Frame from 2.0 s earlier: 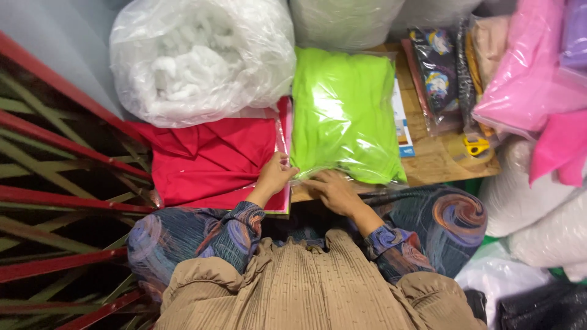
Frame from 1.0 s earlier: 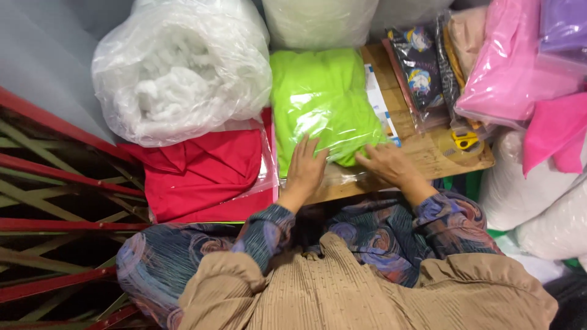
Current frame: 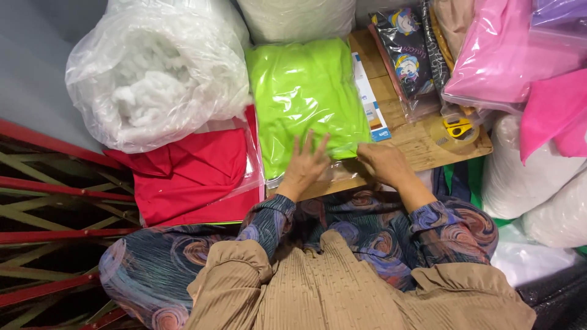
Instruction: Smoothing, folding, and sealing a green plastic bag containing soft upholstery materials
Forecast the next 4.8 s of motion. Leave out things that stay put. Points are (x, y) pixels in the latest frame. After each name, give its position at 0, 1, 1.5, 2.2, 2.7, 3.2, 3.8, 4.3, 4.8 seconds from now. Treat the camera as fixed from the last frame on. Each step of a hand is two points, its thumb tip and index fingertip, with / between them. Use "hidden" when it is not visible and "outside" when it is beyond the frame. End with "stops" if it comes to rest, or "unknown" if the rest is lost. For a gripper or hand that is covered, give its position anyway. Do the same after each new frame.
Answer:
clear plastic bag of lime green fabric: (307, 106) (314, 104) (313, 105) (318, 103) (313, 106) (313, 112) (308, 115) (306, 115) (303, 118)
left hand: (323, 157)/(323, 154) (327, 99)/(320, 90) (328, 114)/(316, 99) (337, 144)/(326, 109) (336, 171)/(331, 141) (280, 180)/(281, 167) (280, 195)/(269, 177) (281, 194)/(273, 174) (282, 194)/(282, 195)
right hand: (360, 159)/(360, 154) (329, 153)/(325, 144) (308, 168)/(313, 151) (329, 177)/(332, 160) (336, 178)/(344, 158) (346, 180)/(345, 169) (303, 196)/(297, 185) (292, 200)/(287, 188) (283, 188)/(287, 193)

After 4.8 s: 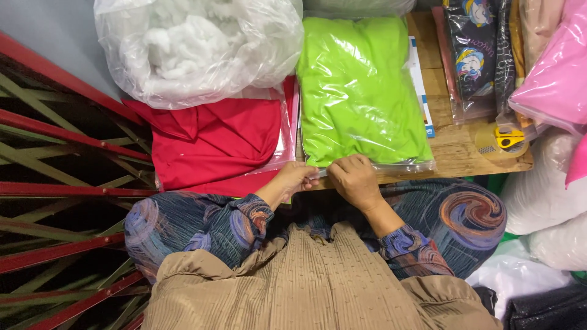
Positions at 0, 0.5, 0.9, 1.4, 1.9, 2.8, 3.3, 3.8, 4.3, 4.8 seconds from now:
clear plastic bag of lime green fabric: (361, 93) (358, 92) (355, 92) (352, 92) stops
left hand: (317, 170)/(315, 171) (315, 169)/(317, 171) (326, 173)/(318, 155) (317, 153)/(312, 160) (319, 153)/(314, 159) (317, 149)/(312, 159) (320, 152)/(315, 159) stops
right hand: (329, 166)/(333, 171) (332, 161)/(334, 166) (333, 158)/(333, 160) (333, 157)/(337, 160) (333, 157)/(334, 159) (335, 154)/(339, 158) (333, 156)/(337, 161) (330, 157)/(333, 160) stops

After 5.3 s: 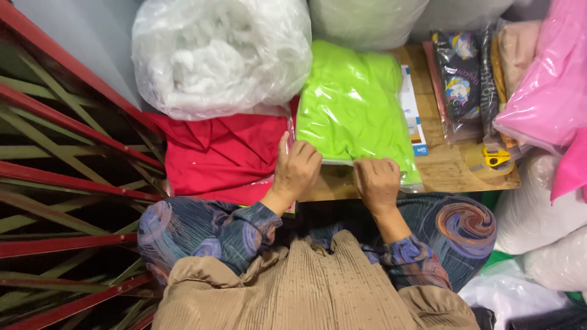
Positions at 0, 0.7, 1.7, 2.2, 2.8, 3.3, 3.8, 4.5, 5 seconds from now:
clear plastic bag of lime green fabric: (354, 110) (403, 81) (430, 77) (428, 77) (425, 78) stops
left hand: (321, 152)/(315, 159) (387, 85)/(383, 92) (411, 99)/(410, 99) (404, 104)/(407, 101) (397, 108)/(404, 103) (398, 107)/(402, 104) (390, 107)/(395, 104) (387, 106)/(392, 104) (385, 111)/(392, 106)
right hand: (357, 161)/(358, 162) (405, 103)/(409, 103) (419, 105)/(429, 106) (417, 107)/(427, 108) (413, 108)/(422, 109) (411, 109)/(419, 111) (411, 111)/(422, 109) (414, 110)/(423, 108) (408, 113)/(416, 112)

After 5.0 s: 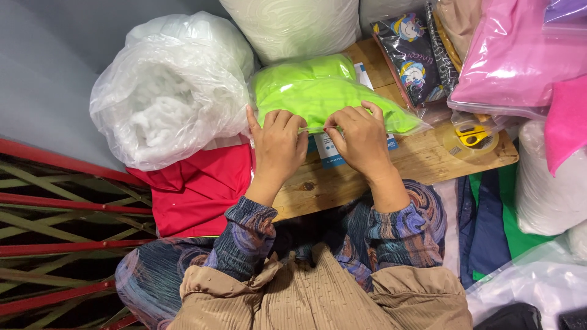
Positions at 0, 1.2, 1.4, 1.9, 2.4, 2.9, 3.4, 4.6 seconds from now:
clear plastic bag of lime green fabric: (325, 95) (324, 96) (324, 97) (323, 96) (323, 97) (317, 98) (311, 100) (301, 102)
right hand: (326, 128)/(331, 126) (319, 134)/(324, 132) (317, 135)/(322, 133) (317, 132)/(321, 129) (319, 130)/(320, 124) (332, 128)/(330, 116) (328, 132)/(326, 115) (332, 132)/(330, 113)

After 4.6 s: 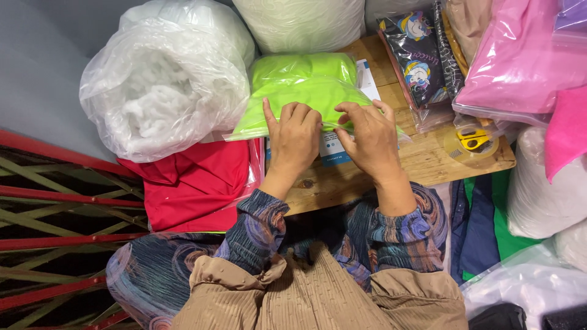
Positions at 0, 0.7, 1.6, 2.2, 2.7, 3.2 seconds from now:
left hand: (317, 124)/(316, 121) (317, 123)/(317, 121) (329, 125)/(330, 123) (333, 122)/(333, 120) (330, 119)/(329, 118) (335, 121)/(334, 119)
right hand: (337, 128)/(338, 109) (343, 127)/(342, 109) (340, 126)/(340, 109) (350, 122)/(351, 106) stops

